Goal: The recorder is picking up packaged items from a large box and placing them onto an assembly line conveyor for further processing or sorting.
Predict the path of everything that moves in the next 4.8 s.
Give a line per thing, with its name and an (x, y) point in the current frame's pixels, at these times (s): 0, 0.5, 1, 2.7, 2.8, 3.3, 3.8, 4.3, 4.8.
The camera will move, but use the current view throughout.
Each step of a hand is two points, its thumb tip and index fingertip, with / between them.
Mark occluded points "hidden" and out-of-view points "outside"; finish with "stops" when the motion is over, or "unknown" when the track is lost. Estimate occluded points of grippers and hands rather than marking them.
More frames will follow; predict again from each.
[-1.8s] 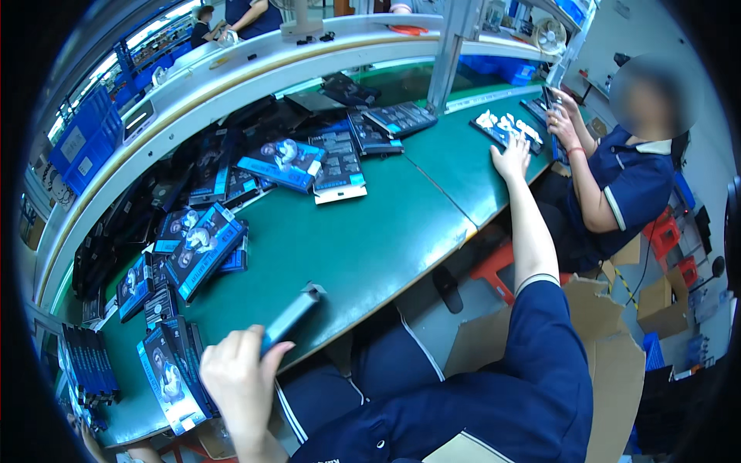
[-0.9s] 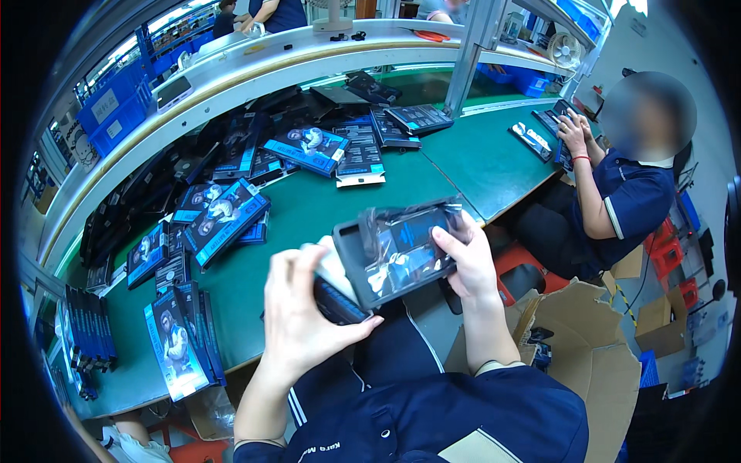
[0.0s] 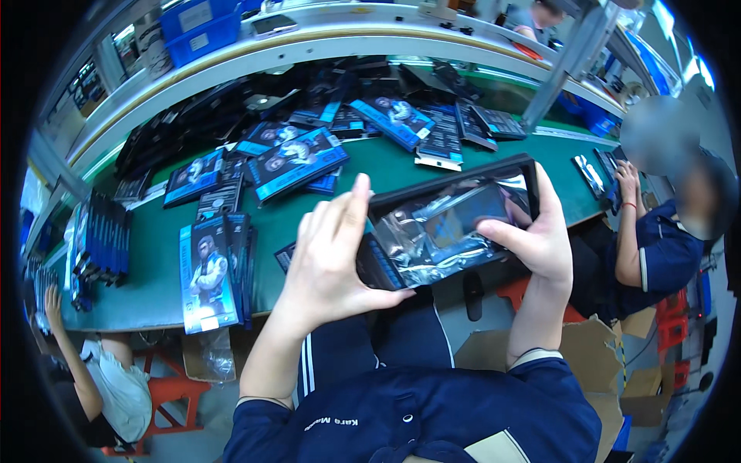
blue and black battery box: (361, 264) (301, 261) (382, 231) (200, 265) stops
blue and black battery box: (296, 162) (296, 162) (296, 162) (393, 275) (364, 267) (343, 263) (348, 265) (380, 279) (382, 269)
black tray with bagged battery: (454, 222) (456, 241) hidden hidden hidden hidden hidden hidden hidden
black tray with bagged battery: (588, 176) (588, 176) (588, 176) (588, 176) (588, 176) (563, 171) (497, 255) (454, 224) (419, 239)
left hand: (394, 286)/(359, 174) (396, 297)/(397, 198) (421, 256)/(358, 222) (380, 302)/(395, 277) (358, 279)/(343, 251) (374, 293)/(369, 240) (385, 288)/(385, 227) (404, 315)/(378, 214) (411, 294)/(377, 186)
right hand: (477, 224)/(497, 163) (474, 237)/(486, 184) (414, 215)/(412, 182) (563, 190)/(578, 186) (571, 190)/(588, 188) (559, 186)/(567, 193) (518, 244)/(527, 234) (485, 218)/(492, 197) (452, 226)/(478, 163)

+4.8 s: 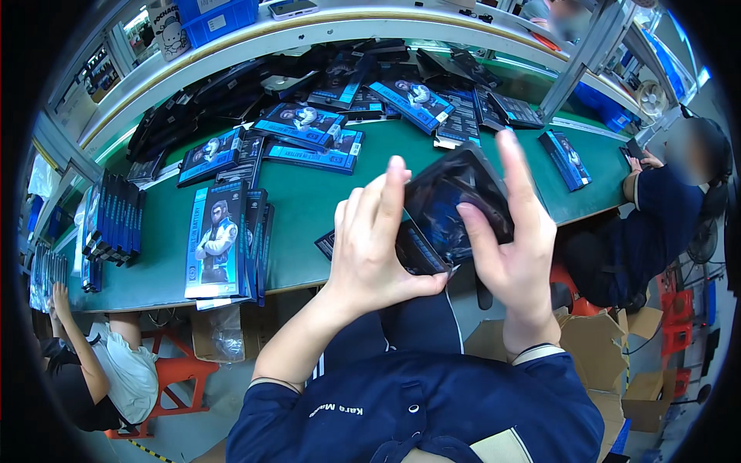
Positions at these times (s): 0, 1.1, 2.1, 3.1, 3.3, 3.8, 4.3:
blue and black battery box: (403, 247) (374, 226) (219, 226) hidden hidden hidden hidden
blue and black battery box: (565, 159) (565, 159) (467, 215) (150, 232) (131, 210) (97, 229) (94, 229)
stack of blue battery boxes: (229, 248) (229, 248) (229, 248) (174, 246) (148, 226) (108, 239) (113, 232)
left hand: (431, 274)/(405, 161) (388, 252)/(364, 194) (429, 270)/(382, 219) (150, 222)/(140, 207) (130, 205)/(117, 197) (91, 229)/(87, 224) (253, 110)/(262, 114)
right hand: (477, 205)/(506, 144) (391, 228)/(426, 197) (465, 256)/(505, 212) (201, 283)/(201, 252) (175, 259)/(176, 233) (138, 260)/(132, 243) (219, 318)/(208, 309)

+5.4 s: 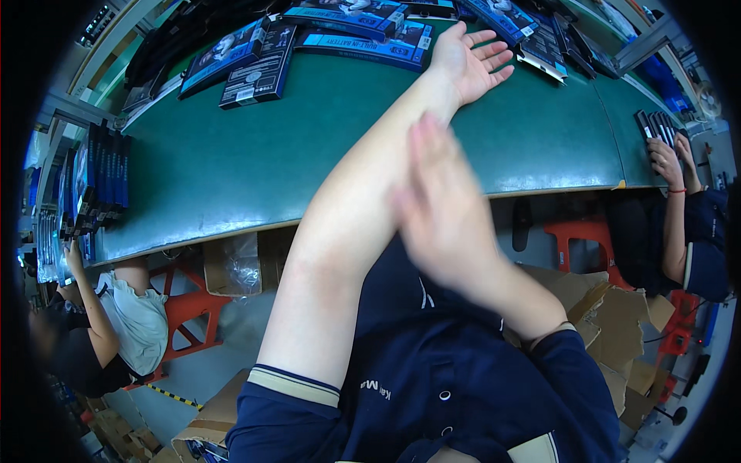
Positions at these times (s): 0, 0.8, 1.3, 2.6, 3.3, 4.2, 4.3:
left hand: (461, 21)/(494, 34) (456, 21)/(498, 37) (494, 8)/(544, 38) outside/(604, 19) outside/(585, 35) outside/(608, 14) outside/(608, 13)
right hand: (384, 214)/(399, 144) (314, 299)/(314, 203) (346, 277)/(350, 202) (346, 282)/(340, 228) stops

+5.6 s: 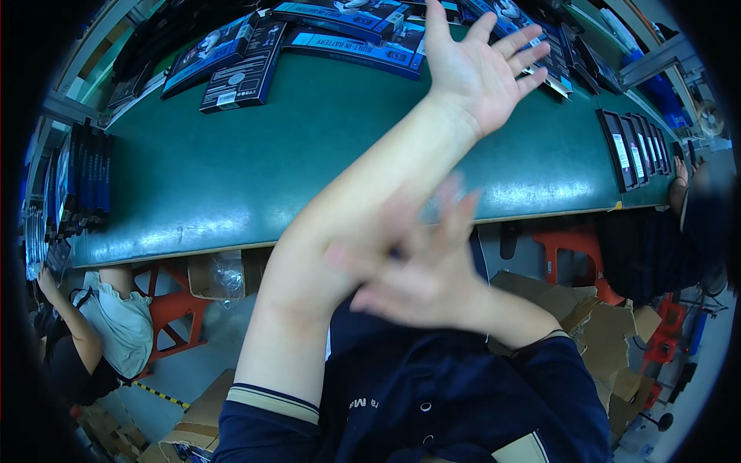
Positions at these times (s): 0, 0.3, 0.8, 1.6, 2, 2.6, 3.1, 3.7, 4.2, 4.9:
left hand: outside/(488, 13) outside/(467, 14) outside/(480, 18) outside/(489, 9) (418, 7)/(469, 24) (422, 21)/(458, 39) (422, 22)/(457, 40) (419, 24)/(456, 41) stops
right hand: (358, 289)/(349, 233) (366, 261)/(356, 210) (366, 272)/(355, 215) (397, 301)/(362, 231) (373, 278)/(345, 202) (386, 170)/(401, 113) stops

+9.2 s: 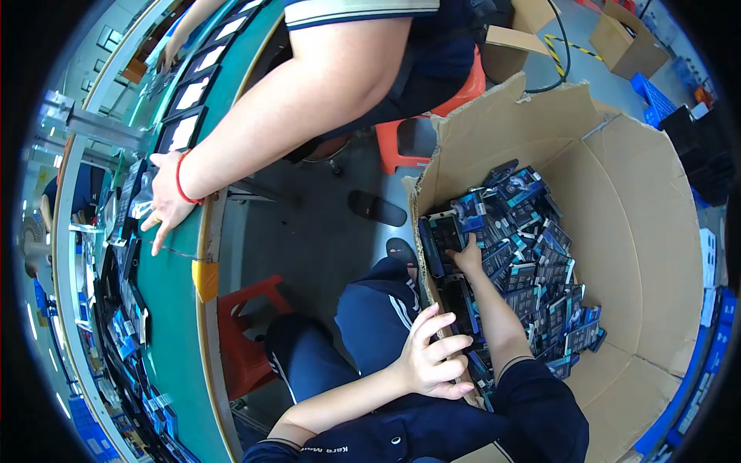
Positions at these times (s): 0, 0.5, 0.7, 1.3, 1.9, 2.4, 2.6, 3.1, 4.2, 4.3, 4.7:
bunch of empty battery boxes: (447, 237) (479, 304) (471, 298) (450, 260) (466, 245) (481, 231) (488, 224) (471, 230) (145, 374) stops
left hand: (470, 386)/(450, 366) (470, 389)/(451, 366) (472, 390)/(452, 368) (473, 385)/(458, 362) (474, 375)/(460, 354) (477, 370)/(466, 349) (456, 375)/(451, 338) (327, 333)/(322, 319) (319, 354)/(326, 347) (331, 346)/(335, 341) (360, 327)/(330, 306)
right hand: (445, 254)/(465, 239) (492, 329)/(494, 304) (480, 321)/(486, 294) (450, 298)/(467, 265) (449, 274)/(466, 252) (450, 262)/(471, 240) (482, 273)/(506, 250) (526, 384)/(613, 382) (217, 407)/(179, 410) (241, 386)/(193, 398) (513, 287)/(527, 278)

